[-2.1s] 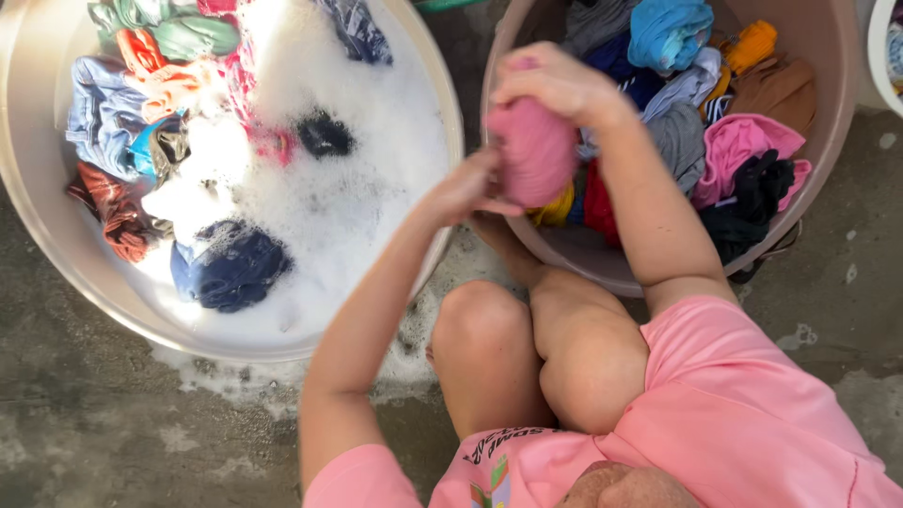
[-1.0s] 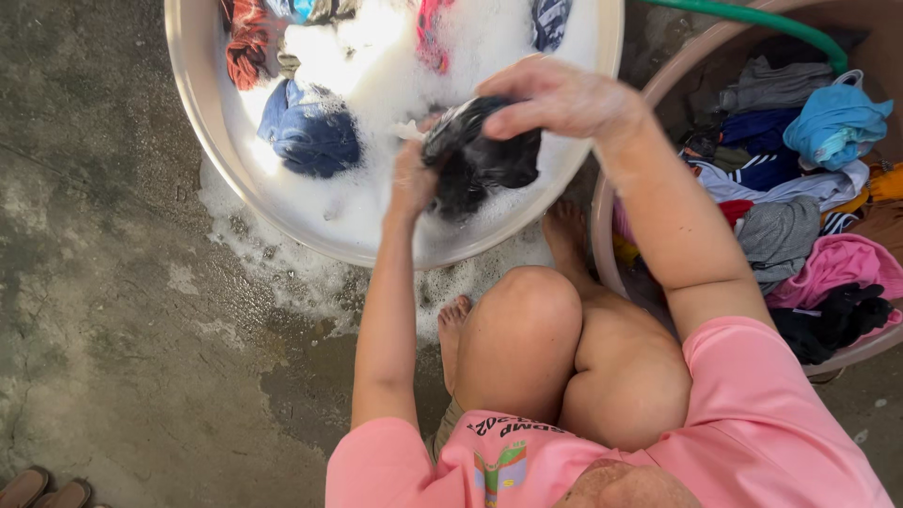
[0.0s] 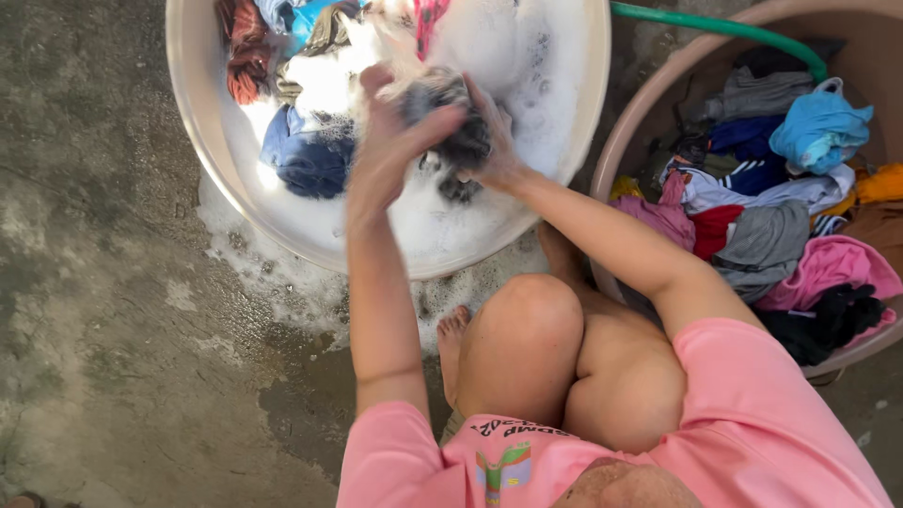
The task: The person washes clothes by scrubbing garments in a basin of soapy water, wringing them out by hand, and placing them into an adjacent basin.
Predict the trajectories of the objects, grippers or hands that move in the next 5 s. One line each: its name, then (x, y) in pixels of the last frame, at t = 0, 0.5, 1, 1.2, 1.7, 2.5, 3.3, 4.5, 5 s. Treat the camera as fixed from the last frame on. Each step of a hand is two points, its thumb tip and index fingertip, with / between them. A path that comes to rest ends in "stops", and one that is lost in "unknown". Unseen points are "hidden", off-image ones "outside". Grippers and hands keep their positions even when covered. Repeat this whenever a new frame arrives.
dark navy-black garment: (449, 124) (415, 127) (423, 143) (436, 187) (648, 182) (709, 247) stops
blue and white patterned garment: (539, 54) (539, 54) (539, 54) (539, 54) (539, 54) (440, 143) (446, 143) (418, 150) (422, 171)
left hand: (438, 125)/(391, 81) (346, 127)/(386, 101) (368, 142)/(385, 124) (405, 134)/(436, 118) (577, 164)/(588, 179) (475, 168)/(466, 156) (447, 212)/(434, 188) (472, 162)/(435, 114) (475, 160)/(463, 156)
right hand: (445, 183)/(462, 97) (443, 154)/(459, 85) (425, 130)/(439, 114) (408, 213)/(424, 204) (609, 135)/(619, 126) (464, 180)/(454, 164) (474, 190)/(465, 163) (466, 166)/(454, 124) (467, 173)/(474, 112)

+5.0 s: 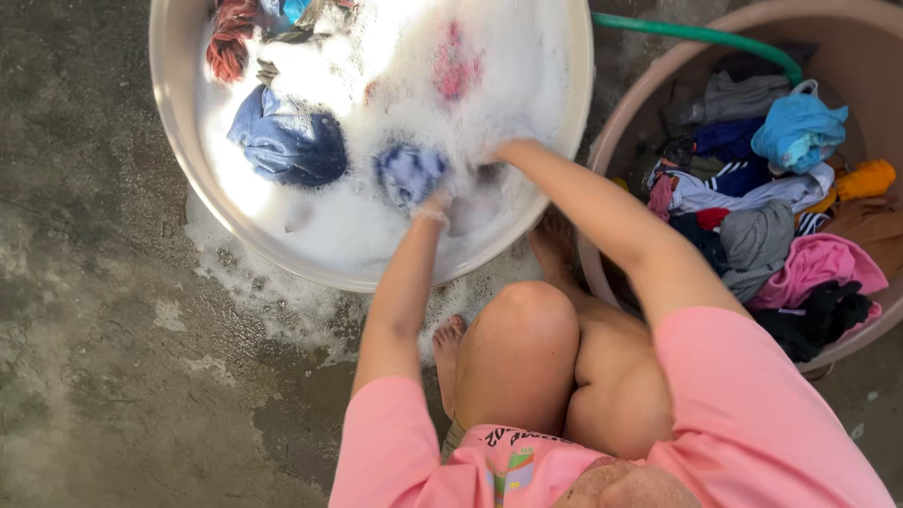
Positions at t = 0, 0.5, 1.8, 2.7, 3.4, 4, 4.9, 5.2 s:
blue and white patterned garment: (412, 172) (424, 122) (411, 173) (543, 207) (629, 288) stops
pink polka-dot garment: (454, 63) (454, 63) (454, 63) (454, 63) (420, 126) (401, 161) (432, 128) (421, 105)
left hand: (465, 159)/(453, 155) (348, 167)/(356, 136) (407, 120)/(422, 104) (535, 159)/(527, 148) (471, 172)/(462, 170) (381, 147)/(408, 143) (438, 139)/(421, 127) (359, 134)/(399, 113)
right hand: (457, 173)/(462, 111) (448, 107)/(492, 38) (390, 212)/(384, 193) (536, 234)/(526, 214) (467, 129)/(455, 115) (397, 174)/(395, 173) (443, 185)/(423, 135) (407, 124)/(423, 76)

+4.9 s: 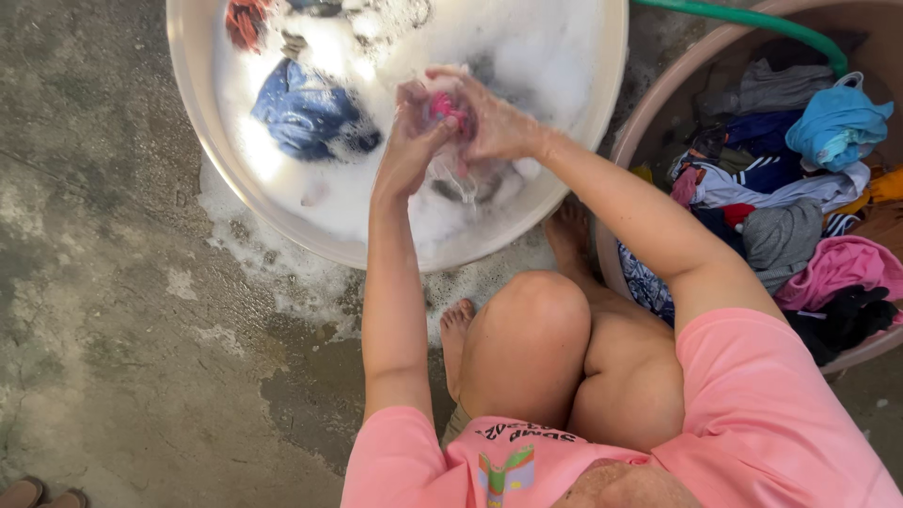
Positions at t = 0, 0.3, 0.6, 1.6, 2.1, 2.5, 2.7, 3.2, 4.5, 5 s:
pink polka-dot garment: (447, 110) (438, 85) (432, 102) (827, 179) stops
dark garment with orange floral print: hidden hidden hidden hidden (492, 132) (471, 178) (499, 128) (472, 172) (486, 113) (468, 135)
left hand: (453, 122)/(436, 109) (372, 114)/(413, 93) (400, 81)/(415, 72) (531, 100)/(527, 99) (462, 185)/(452, 168) (453, 191)/(438, 187) (389, 172)/(386, 183) (451, 194)/(443, 165) (387, 158)/(390, 149) (471, 142)/(436, 88)
right hand: (456, 169)/(437, 118) (421, 105)/(440, 54) (455, 149)/(446, 82) (496, 215)/(498, 199) (479, 160)/(480, 153) (455, 141)/(456, 140) (528, 88)/(532, 58) (467, 156)/(457, 139) (536, 121)/(524, 78) (481, 130)/(486, 123)

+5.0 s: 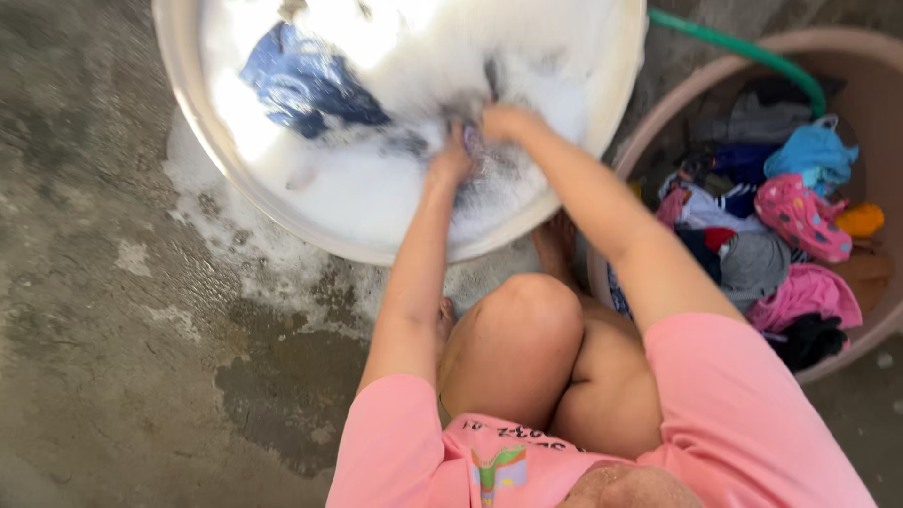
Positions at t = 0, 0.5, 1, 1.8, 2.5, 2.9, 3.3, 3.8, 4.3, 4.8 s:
dark garment with orange floral print: (470, 137) (491, 86) (511, 124) (480, 128) (660, 298) (652, 291) (655, 277) (658, 260) (662, 244) hidden
dark green garment: hidden hidden hidden hidden (488, 150) (480, 165) (470, 182) (447, 131) (460, 148) (422, 117)
left hand: (476, 143)/(447, 85) (489, 140)/(464, 101) (522, 183)/(519, 136) (510, 114)/(515, 107) (673, 199)/(662, 203) (507, 146)/(510, 127) (454, 158)/(447, 153) (421, 94)/(438, 90) (456, 186)/(446, 174) (373, 118)/(389, 106)
right hand: (482, 133)/(487, 128) (510, 85)/(499, 64) (533, 53)/(479, 81) (419, 210)/(437, 203) (595, 225)/(621, 234) (578, 231)/(626, 198) (479, 178)/(480, 151) (439, 101)/(462, 84) (451, 179)/(457, 124) (440, 119)/(450, 88)

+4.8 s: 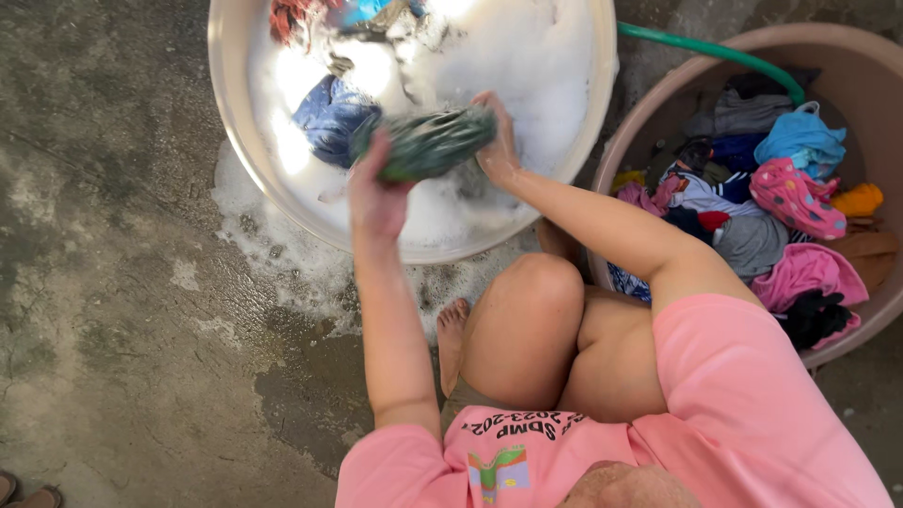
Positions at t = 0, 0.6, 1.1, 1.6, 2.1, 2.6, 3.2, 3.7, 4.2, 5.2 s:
dark green garment: (427, 141) (435, 139) (427, 163) (517, 180) (707, 298) (711, 265) stops
maroon garment: hidden hidden hidden hidden hidden hidden (456, 173) (480, 170) (460, 145) (463, 140)
left hand: (381, 143)/(396, 133) (471, 137)/(436, 137) (427, 133)/(445, 123) (524, 143)/(533, 151) (646, 204)/(645, 193) (474, 179)/(472, 175) (437, 141)/(448, 150) (456, 184)/(445, 177) (432, 123)/(463, 122) (441, 109)/(467, 118)
right hand: (445, 144)/(455, 115) (477, 119)/(431, 131) (400, 157)/(390, 130) (462, 235)/(469, 228) (664, 237)/(704, 215) (480, 152)/(470, 132) (435, 125)/(447, 141) (479, 157)/(468, 145) (440, 124)/(448, 114) (461, 127)/(474, 124)

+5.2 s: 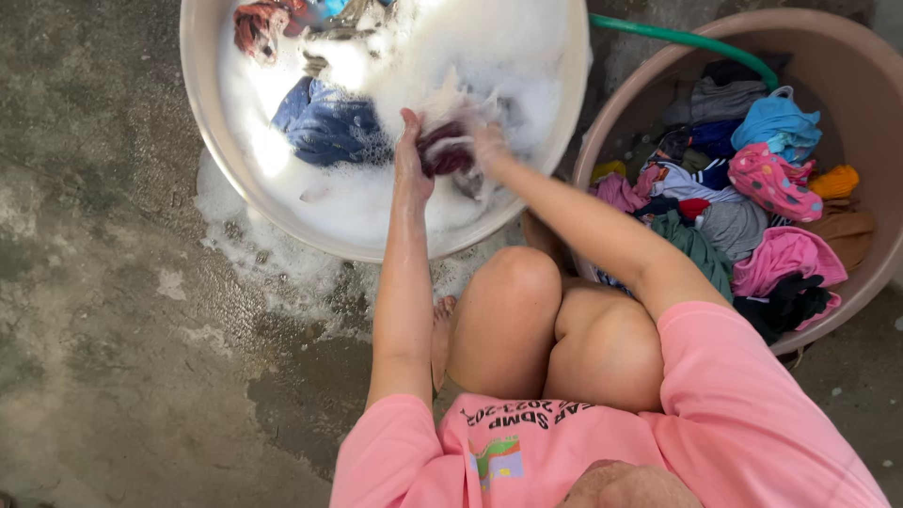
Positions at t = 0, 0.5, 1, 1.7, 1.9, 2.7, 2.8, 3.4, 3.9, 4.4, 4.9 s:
maroon garment: (446, 150) (444, 126) (467, 167) (425, 129) (464, 146) (563, 160) (765, 298) stops
black strappy garment: hidden hidden hidden hidden hidden hidden hidden (363, 51) (468, 183) (467, 102) (463, 175)
left hand: (422, 116)/(449, 124) (442, 123)/(451, 114) (468, 159)/(460, 149) (399, 93)/(417, 94) (473, 128)/(461, 126) (527, 125)/(527, 139) (569, 141)/(562, 147) (442, 113)/(413, 84) (454, 195)/(449, 182) (413, 124)/(403, 117) (455, 193)/(448, 167)
right hand: (443, 134)/(456, 130) (447, 102)/(444, 98) (476, 178)/(465, 131) (468, 145)/(472, 93) (481, 90)/(458, 111) (459, 222)/(485, 219) (492, 219)/(515, 209) (451, 119)/(417, 77) (463, 161)/(459, 150) (530, 112)/(582, 61) (473, 183)/(464, 166)

